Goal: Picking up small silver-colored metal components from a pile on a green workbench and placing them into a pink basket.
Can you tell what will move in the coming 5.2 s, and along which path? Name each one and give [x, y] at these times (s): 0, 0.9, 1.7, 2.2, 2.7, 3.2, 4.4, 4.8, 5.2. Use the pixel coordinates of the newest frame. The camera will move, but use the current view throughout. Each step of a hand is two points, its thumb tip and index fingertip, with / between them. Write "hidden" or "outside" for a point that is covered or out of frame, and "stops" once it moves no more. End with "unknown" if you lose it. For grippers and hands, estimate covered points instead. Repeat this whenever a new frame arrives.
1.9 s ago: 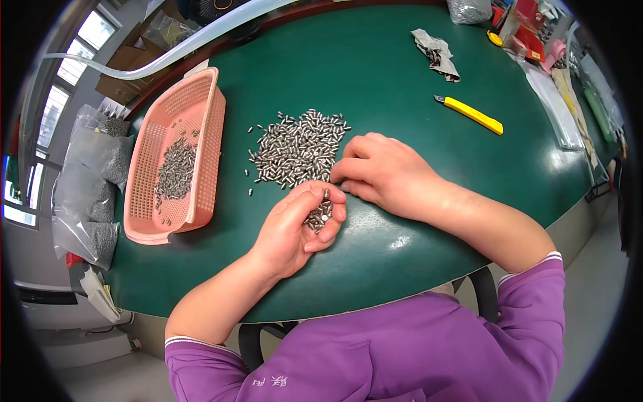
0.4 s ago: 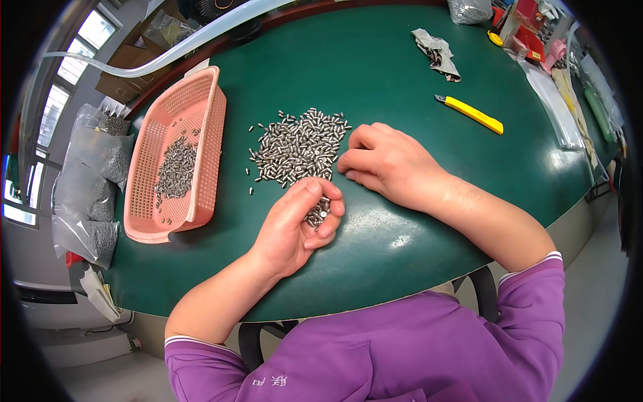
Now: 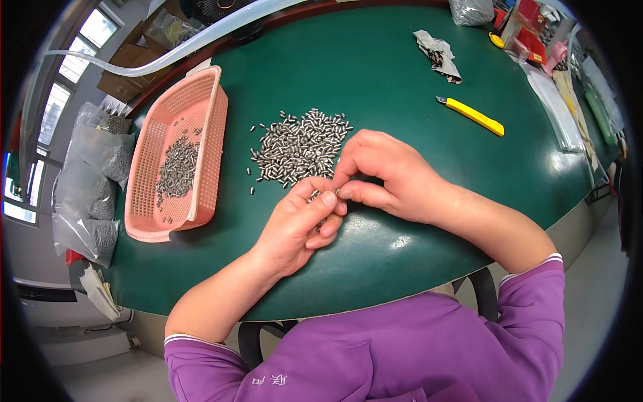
small silver metal pin: hidden hidden hidden [341, 163] [338, 188] hidden hidden hidden hidden
left hand: [328, 190]/[335, 191] [315, 182]/[333, 197] [323, 186]/[335, 194] [317, 183]/[337, 195] [330, 192]/[337, 191] [314, 181]/[335, 196] [332, 194]/[338, 193] [319, 184]/[336, 196] [311, 174]/[328, 195]
right hand: [347, 191]/[345, 180] [354, 186]/[351, 178] [362, 156]/[349, 148] [363, 168]/[356, 161] [350, 186]/[339, 180] [360, 170]/[348, 157] [347, 193]/[341, 186] [363, 154]/[354, 146] [353, 158]/[344, 148]

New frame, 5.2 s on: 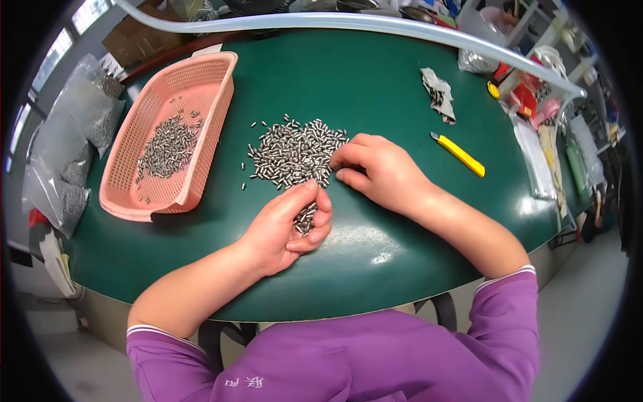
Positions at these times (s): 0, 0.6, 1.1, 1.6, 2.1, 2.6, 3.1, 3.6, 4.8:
small silver metal pin: hidden [340, 184] [328, 194] [325, 199] hidden hidden hidden hidden hidden
small silver metal pin: hidden hidden hidden hidden hidden hidden [339, 188] [327, 194] hidden
left hand: [308, 181]/[322, 204] [324, 193]/[332, 199] [324, 195]/[334, 202] [317, 194]/[338, 202] [327, 194]/[333, 201] [316, 190]/[337, 202] [328, 197]/[334, 197] [322, 192]/[333, 199] [317, 189]/[335, 199]
right hand: [346, 174]/[340, 163] [346, 185]/[343, 178] [356, 161]/[349, 152] [349, 173]/[345, 165] [344, 188]/[339, 182] [349, 176]/[342, 165] [342, 185]/[341, 180] [353, 158]/[346, 150] [355, 158]/[345, 149]

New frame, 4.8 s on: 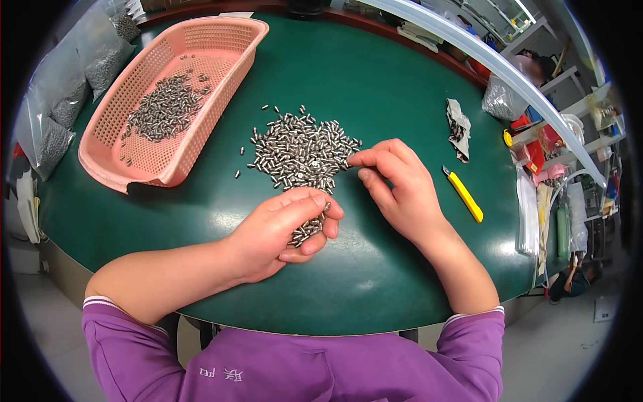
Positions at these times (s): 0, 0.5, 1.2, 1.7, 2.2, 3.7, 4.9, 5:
small silver metal pin: hidden [345, 184] [327, 206] hidden hidden hidden hidden hidden
small silver metal pin: hidden hidden hidden hidden hidden [359, 158] [336, 211] [334, 209]
left hand: [319, 198]/[335, 213] [321, 200]/[333, 217] [319, 203]/[328, 216] [324, 210]/[335, 217] [332, 211]/[335, 217] [324, 205]/[334, 210] [330, 207]/[334, 213] [330, 204]/[335, 213]
right hand: [365, 173]/[358, 162] [357, 186]/[354, 178] [363, 178]/[357, 167] [361, 177]/[359, 166] [342, 213]/[342, 205] [369, 170]/[367, 157] [354, 196]/[352, 188] [363, 177]/[360, 169]

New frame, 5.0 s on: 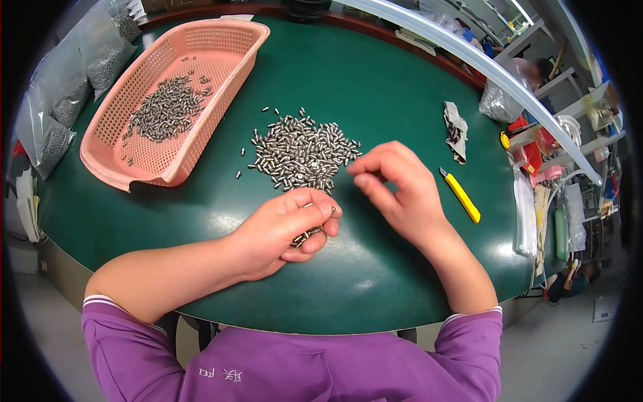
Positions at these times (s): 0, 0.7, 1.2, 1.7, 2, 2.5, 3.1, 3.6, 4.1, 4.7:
handful of small silver metal components: [304, 234] [306, 235] [305, 230] [304, 225] [306, 230] [305, 229] [305, 230] [308, 216] [306, 231] [306, 231]
small silver metal pin: hidden [356, 164] [350, 170] [338, 211] [329, 204] hidden hidden hidden hidden hidden
small silver metal pin: hidden hidden hidden hidden hidden hidden [359, 152] [340, 210] [329, 207] hidden
right hand: [362, 178]/[359, 170] [368, 163]/[373, 157] [362, 174]/[360, 168] [349, 206]/[347, 197] [373, 169]/[370, 160] [374, 170]/[368, 160] [375, 161]/[372, 153] [346, 210]/[346, 204] [376, 164]/[366, 143] [362, 179]/[361, 167]

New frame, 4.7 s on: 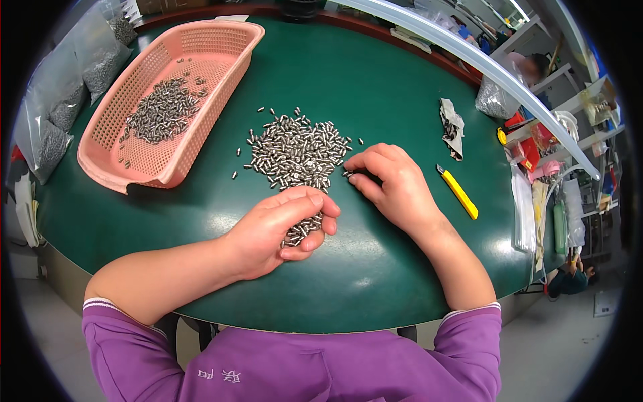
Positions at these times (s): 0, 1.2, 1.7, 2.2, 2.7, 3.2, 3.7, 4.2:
handful of small silver metal components: [302, 230] hidden [303, 215] [301, 230] [302, 233] [300, 230] [304, 228] [302, 216]
small silver metal pin: [347, 174] [348, 180] [333, 209] [324, 205] hidden hidden hidden hidden
small silver metal pin: hidden hidden hidden hidden hidden hidden [341, 165] [333, 210]
right hand: [358, 177]/[356, 165] [361, 181]/[363, 174] [341, 207]/[338, 201] [351, 187]/[351, 174] [342, 190]/[343, 181] [340, 198]/[337, 192] [355, 173]/[354, 163] [338, 207]/[334, 204]

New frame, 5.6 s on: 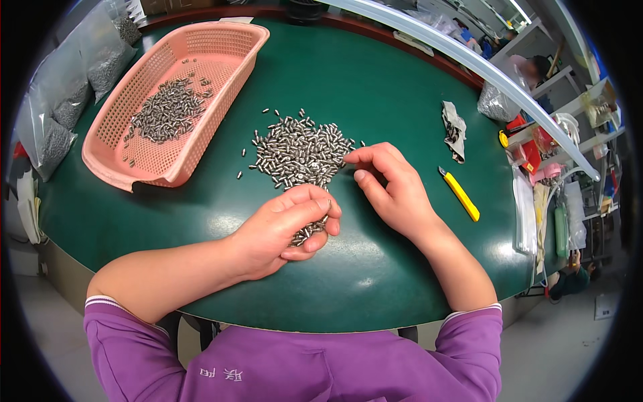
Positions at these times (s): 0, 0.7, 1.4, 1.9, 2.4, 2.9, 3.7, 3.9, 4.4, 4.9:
handful of small silver metal components: [307, 232] [307, 230] [308, 223] [308, 218] [307, 230] [307, 217] [309, 233] [309, 233] [306, 222] [307, 232]
right hand: [360, 172]/[352, 161] [362, 176]/[362, 166] [346, 187]/[345, 180] [343, 208]/[335, 199] [352, 189]/[349, 181] [342, 212]/[334, 203] [350, 188]/[348, 177] [351, 190]/[351, 181] [342, 211]/[344, 201] [378, 155]/[370, 140]

